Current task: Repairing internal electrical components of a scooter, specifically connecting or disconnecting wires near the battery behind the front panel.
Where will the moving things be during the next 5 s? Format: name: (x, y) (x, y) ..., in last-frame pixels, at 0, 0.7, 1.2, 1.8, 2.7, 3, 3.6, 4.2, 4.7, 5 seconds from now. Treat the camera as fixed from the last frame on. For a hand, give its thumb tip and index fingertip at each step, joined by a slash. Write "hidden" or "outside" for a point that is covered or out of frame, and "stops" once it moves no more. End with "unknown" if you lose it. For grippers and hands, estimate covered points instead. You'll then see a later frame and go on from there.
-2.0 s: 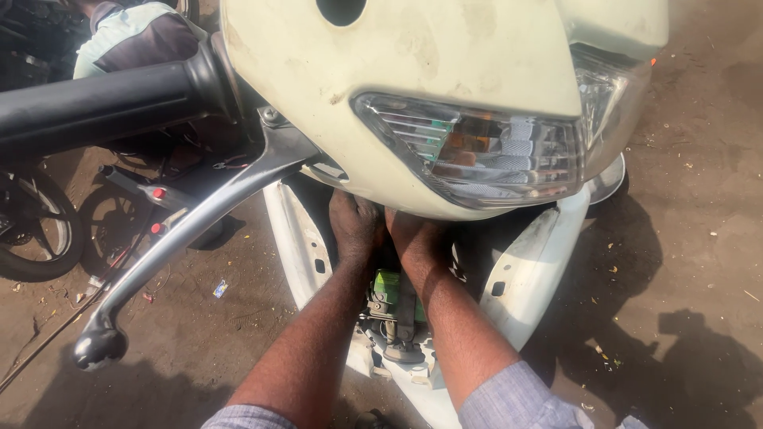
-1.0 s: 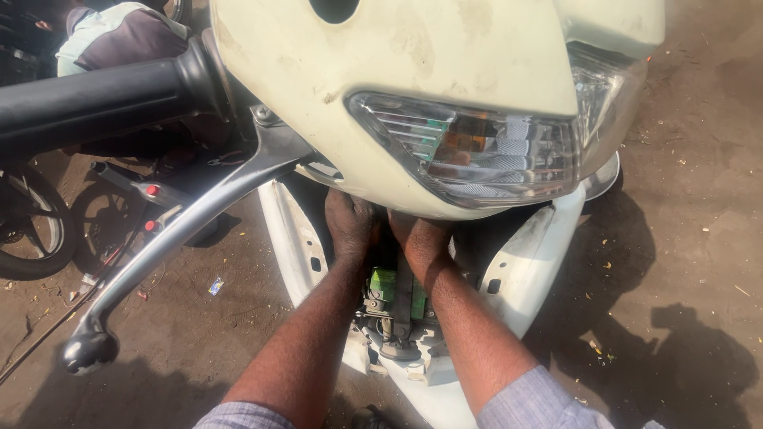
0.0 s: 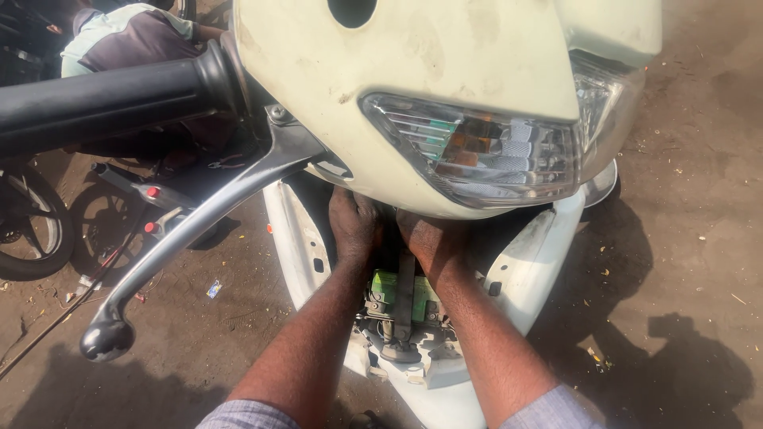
left hand: (361, 177)/(364, 174) (363, 179)/(364, 180) (363, 179)/(364, 181) (356, 183)/(357, 178) (364, 178)/(360, 182) (363, 174)/(355, 183) (366, 174)/(357, 189) (368, 177)/(361, 184) (369, 181)/(360, 190) (364, 176)/(361, 184)
right hand: (412, 202)/(422, 186) (407, 202)/(414, 195) (420, 206)/(428, 190) (429, 220)/(440, 204) (415, 207)/(421, 187) (411, 189)/(420, 171) (398, 201)/(403, 197) (424, 237)/(432, 217) (404, 195)/(413, 185) (400, 195)/(401, 182)

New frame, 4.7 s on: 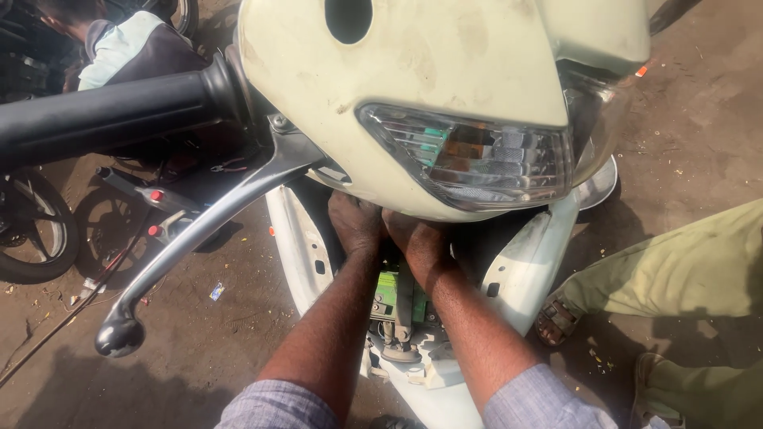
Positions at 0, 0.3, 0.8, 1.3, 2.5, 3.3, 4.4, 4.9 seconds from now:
left hand: (371, 181)/(362, 190) (366, 176)/(362, 184) (362, 181)/(360, 186) (357, 179)/(356, 184) stops
right hand: (405, 193)/(414, 183) (404, 194)/(404, 181) (411, 208)/(421, 191) (417, 227)/(427, 209) (428, 233)/(444, 224) (405, 215)/(424, 203) (391, 213)/(406, 206) (395, 207)/(406, 212)

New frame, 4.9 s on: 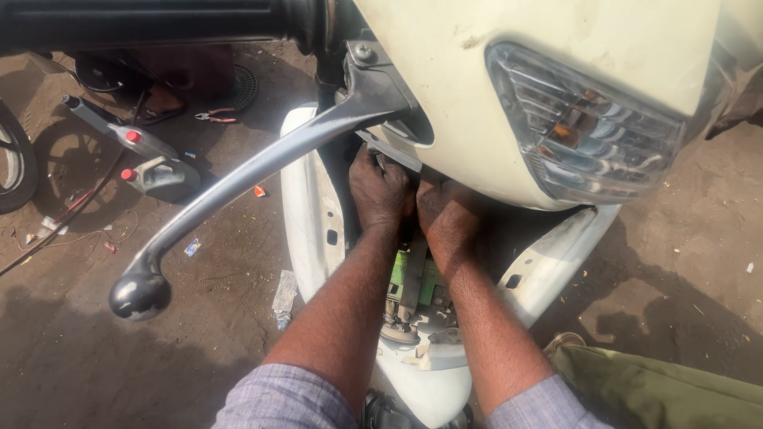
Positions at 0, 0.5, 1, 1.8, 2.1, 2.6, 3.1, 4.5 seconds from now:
left hand: (386, 142)/(390, 146) (388, 142)/(391, 147) (384, 137)/(386, 135) (386, 142)/(388, 149) (387, 146)/(388, 143) (388, 149)/(389, 152) (391, 146)/(392, 152) (413, 186)/(394, 159)
right hand: (430, 170)/(438, 178) (437, 175)/(447, 175) (456, 172)/(478, 168) (431, 178)/(449, 175) (455, 207)/(462, 190) (436, 187)/(450, 178) (446, 200)/(457, 192) unknown

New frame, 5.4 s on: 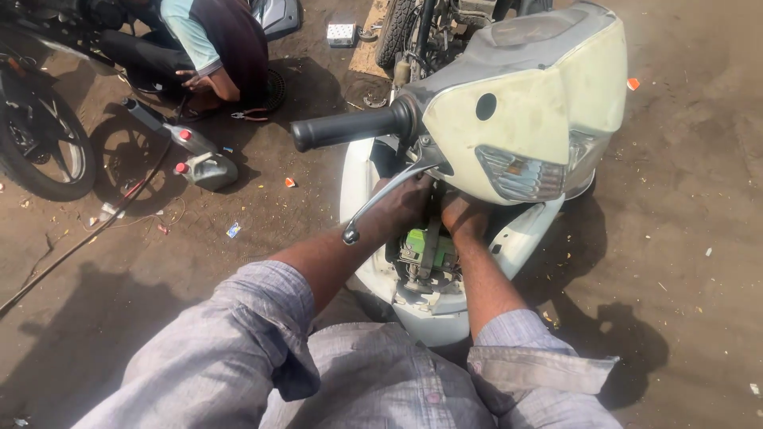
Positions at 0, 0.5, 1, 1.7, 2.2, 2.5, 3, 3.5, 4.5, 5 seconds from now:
left hand: (419, 203)/(422, 186) (417, 201)/(409, 199) (410, 216)/(407, 204) (421, 208)/(414, 190) (422, 205)/(426, 182) (413, 206)/(424, 180) (410, 198)/(415, 177) (401, 200)/(403, 179) (409, 179)/(402, 156) (369, 173)/(367, 152)
right hand: (449, 203)/(456, 199) (445, 206)/(454, 201) (439, 203)/(446, 196) (449, 219)/(455, 209) (428, 244)/(428, 241) (410, 212)/(415, 207) (416, 209)/(422, 205) (462, 230)/(467, 226) (424, 201)/(429, 199) (402, 195)/(407, 192)

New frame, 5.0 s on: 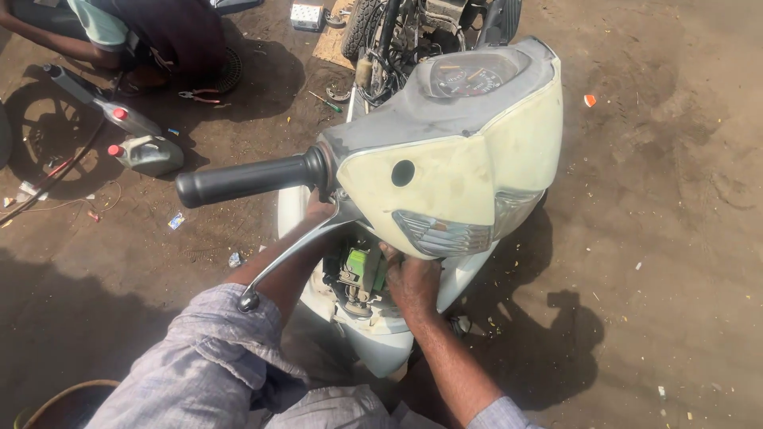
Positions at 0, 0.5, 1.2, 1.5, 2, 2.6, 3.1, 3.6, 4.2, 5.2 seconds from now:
left hand: (351, 206)/(350, 183) (359, 199)/(360, 196) (366, 210)/(361, 202) (368, 213)/(361, 202) (372, 213)/(362, 204) (369, 212)/(361, 204) (376, 210)/(367, 202) (371, 208)/(361, 198) stops
right hand: (388, 249)/(393, 244) (422, 223)/(438, 213) (413, 207)/(417, 211) (409, 208)/(415, 208) (400, 196)/(407, 187) (411, 213)/(415, 210) (399, 207)/(407, 192) (400, 211)/(406, 199) (384, 194)/(395, 191) (412, 208)/(420, 196)

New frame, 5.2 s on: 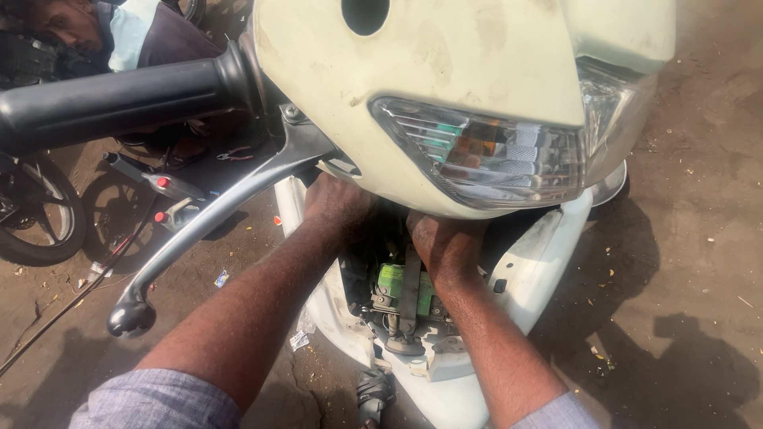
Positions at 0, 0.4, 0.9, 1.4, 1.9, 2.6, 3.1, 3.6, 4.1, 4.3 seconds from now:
left hand: (369, 209)/(357, 197) (369, 218)/(355, 207) (372, 216)/(360, 196) (374, 203)/(367, 189) (373, 217)/(359, 206) (373, 221)/(362, 201) (374, 209)/(364, 193) (386, 216)/(373, 199) (396, 208)/(381, 184) (390, 208)/(378, 184)
right hand: (438, 196)/(448, 175) (404, 186)/(419, 174) (427, 216)/(435, 205) (436, 199)/(446, 178) (429, 207)/(438, 189) (429, 220)/(437, 204) (443, 214)/(453, 206) (426, 196)/(435, 182) (429, 223)/(435, 203) (422, 216)/(436, 203)

